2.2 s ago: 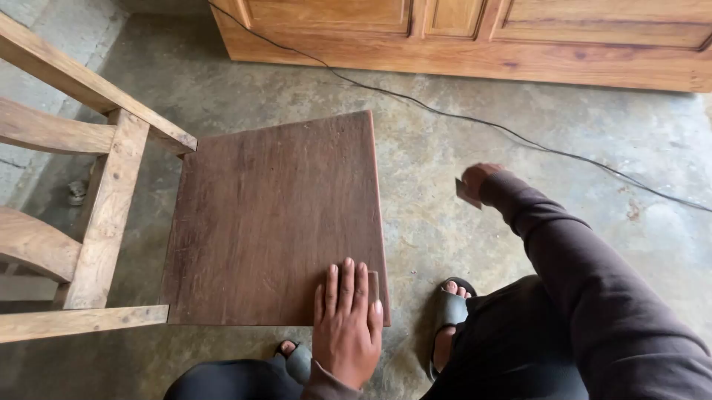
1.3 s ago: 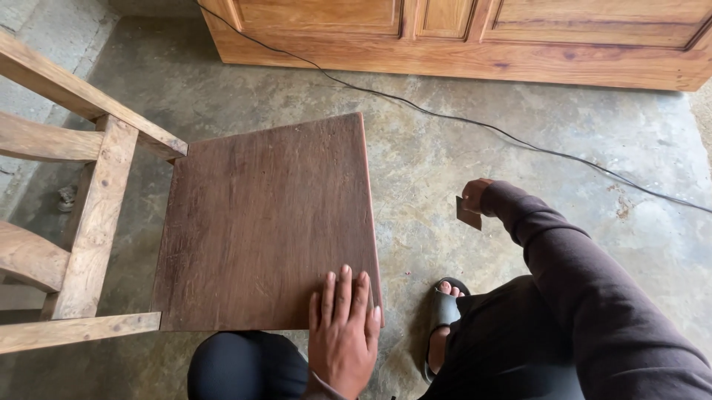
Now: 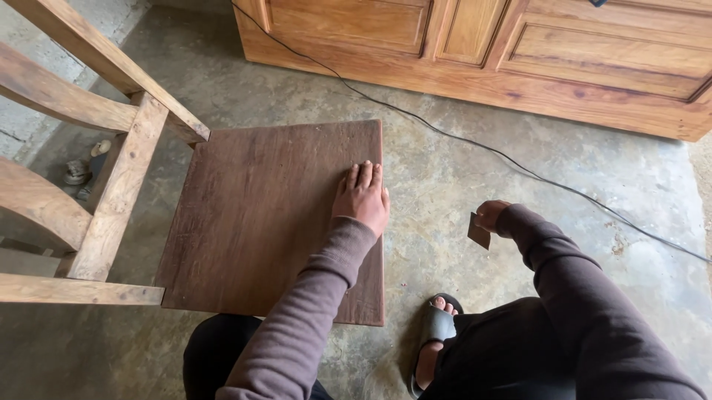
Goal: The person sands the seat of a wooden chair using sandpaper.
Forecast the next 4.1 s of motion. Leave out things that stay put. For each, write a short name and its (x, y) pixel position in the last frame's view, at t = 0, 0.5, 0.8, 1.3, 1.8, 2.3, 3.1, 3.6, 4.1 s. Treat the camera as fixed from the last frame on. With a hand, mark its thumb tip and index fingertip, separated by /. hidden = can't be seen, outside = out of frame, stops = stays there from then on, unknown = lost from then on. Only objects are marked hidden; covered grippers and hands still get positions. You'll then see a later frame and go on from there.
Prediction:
folded sandpaper sheet: hidden hidden (361, 176) hidden hidden hidden (336, 242) (334, 310) (323, 274)
left hand: (384, 187)/(375, 163) (376, 278)/(368, 247) (381, 179)/(376, 156) (383, 319)/(378, 281) (385, 239)/(382, 211) (376, 273)/(372, 242) (352, 247)/(350, 221) (360, 339)/(348, 296) (310, 266)/(324, 266)

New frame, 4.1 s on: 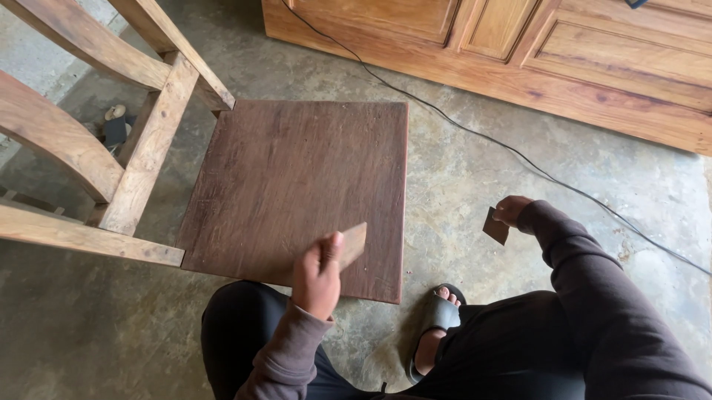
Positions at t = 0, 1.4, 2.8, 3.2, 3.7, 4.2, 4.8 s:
folded sandpaper sheet: (347, 248) (367, 225) (368, 192) (365, 263) (375, 192) (363, 263) (346, 272)
left hand: (336, 238)/(347, 241) (394, 249)/(375, 210) (389, 199)/(371, 172) (387, 279)/(375, 246) (395, 201)/(386, 179) (380, 279)/(374, 249) (366, 289)/(359, 257)

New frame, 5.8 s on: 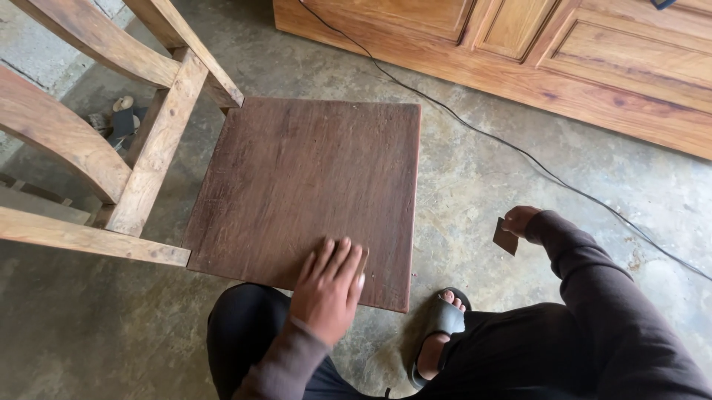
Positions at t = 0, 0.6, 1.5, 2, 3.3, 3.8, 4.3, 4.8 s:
folded sandpaper sheet: (345, 260) (328, 292) (322, 285) (345, 230) (371, 179) (365, 264) (386, 178) (393, 208)
left hand: (360, 276)/(356, 246) (349, 317)/(340, 278) (340, 299)/(334, 266) (367, 241)/(358, 215) (385, 189)/(383, 169) (384, 287)/(377, 255) (400, 190)/(396, 166) (408, 222)/(408, 194)

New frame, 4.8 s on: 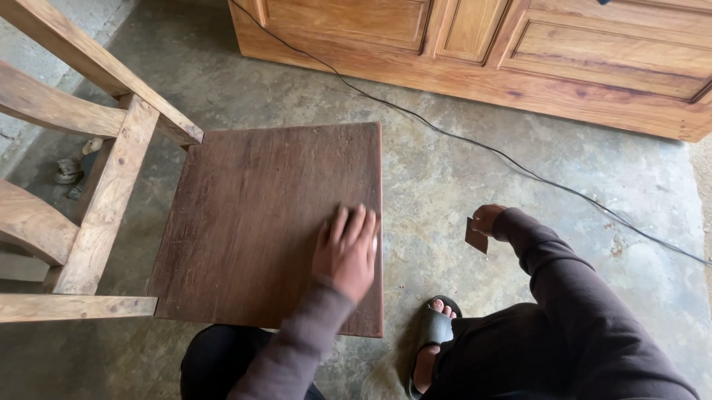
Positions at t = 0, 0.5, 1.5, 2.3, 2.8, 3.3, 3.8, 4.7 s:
folded sandpaper sheet: (357, 227) (349, 300) (363, 257) (369, 242) (352, 305) (351, 216) (333, 265) (320, 228)
left hand: (374, 239)/(371, 211) (368, 327)/(363, 291) (380, 274)/(376, 245) (387, 257)/(384, 228) (371, 331)/(365, 296) (366, 228)/(360, 203) (349, 280)/(344, 252) (334, 238)/(331, 213)

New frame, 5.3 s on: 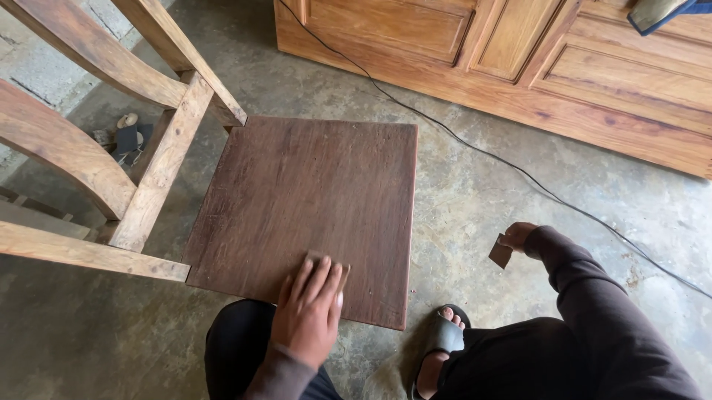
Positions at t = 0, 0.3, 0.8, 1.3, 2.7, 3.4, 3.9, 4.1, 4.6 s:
folded sandpaper sheet: (324, 277) (333, 200) (315, 275) (332, 226) (338, 180) (337, 207) (334, 201) (333, 205) (335, 218)
small flat brown square piece: (501, 252) (495, 246) (501, 252) (495, 244) (487, 249) (482, 245) (478, 240) (480, 239) (469, 192)
left hand: (339, 296)/(337, 267) (347, 211)/(343, 188) (330, 294)/(327, 266) (354, 240)/(342, 214) (364, 197)/(347, 165) (355, 225)/(347, 196) (308, 194)/(313, 197) (310, 195)/(315, 197) (320, 201)/(315, 189)
right hand: (497, 241)/(506, 240) (490, 240)/(503, 238) (495, 247)/(502, 237) (489, 240)/(497, 234) (481, 245)/(487, 234) (476, 241)/(482, 231) (473, 235)/(478, 229) (475, 236)/(482, 232) (472, 200)/(482, 198)

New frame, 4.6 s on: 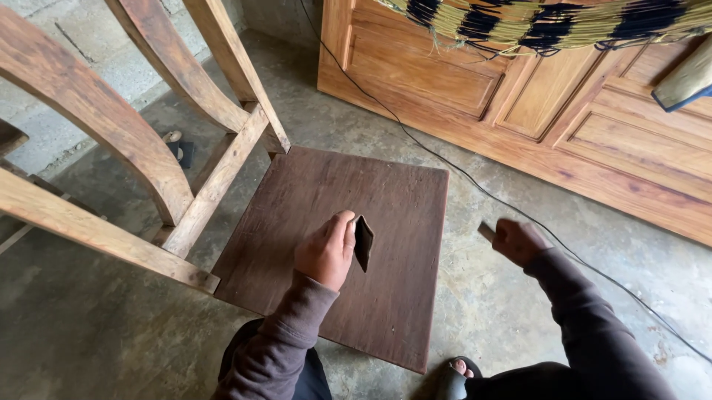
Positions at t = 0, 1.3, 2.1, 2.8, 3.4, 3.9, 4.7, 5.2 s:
folded sandpaper sheet: (363, 242) (381, 245) (373, 244) (379, 233) (373, 224) (377, 225) (370, 237) (380, 247)
small flat brown square piece: (487, 232) (417, 278) (412, 263) (412, 275) (412, 285) (412, 283) (407, 285) (403, 287)
left hand: (350, 224)/(347, 212) (351, 231)/(358, 227) (365, 247)/(365, 221) (354, 230)/(341, 243) (349, 235)/(325, 194) (351, 225)/(342, 217) (350, 224)/(359, 218) (370, 241)/(363, 232)
right hand: (490, 241)/(500, 240) (430, 280)/(407, 260) (430, 272)/(409, 262) (421, 286)/(399, 262) (414, 286)/(404, 258) (421, 276)/(406, 249) (395, 283)/(382, 257) (409, 279)/(386, 249)

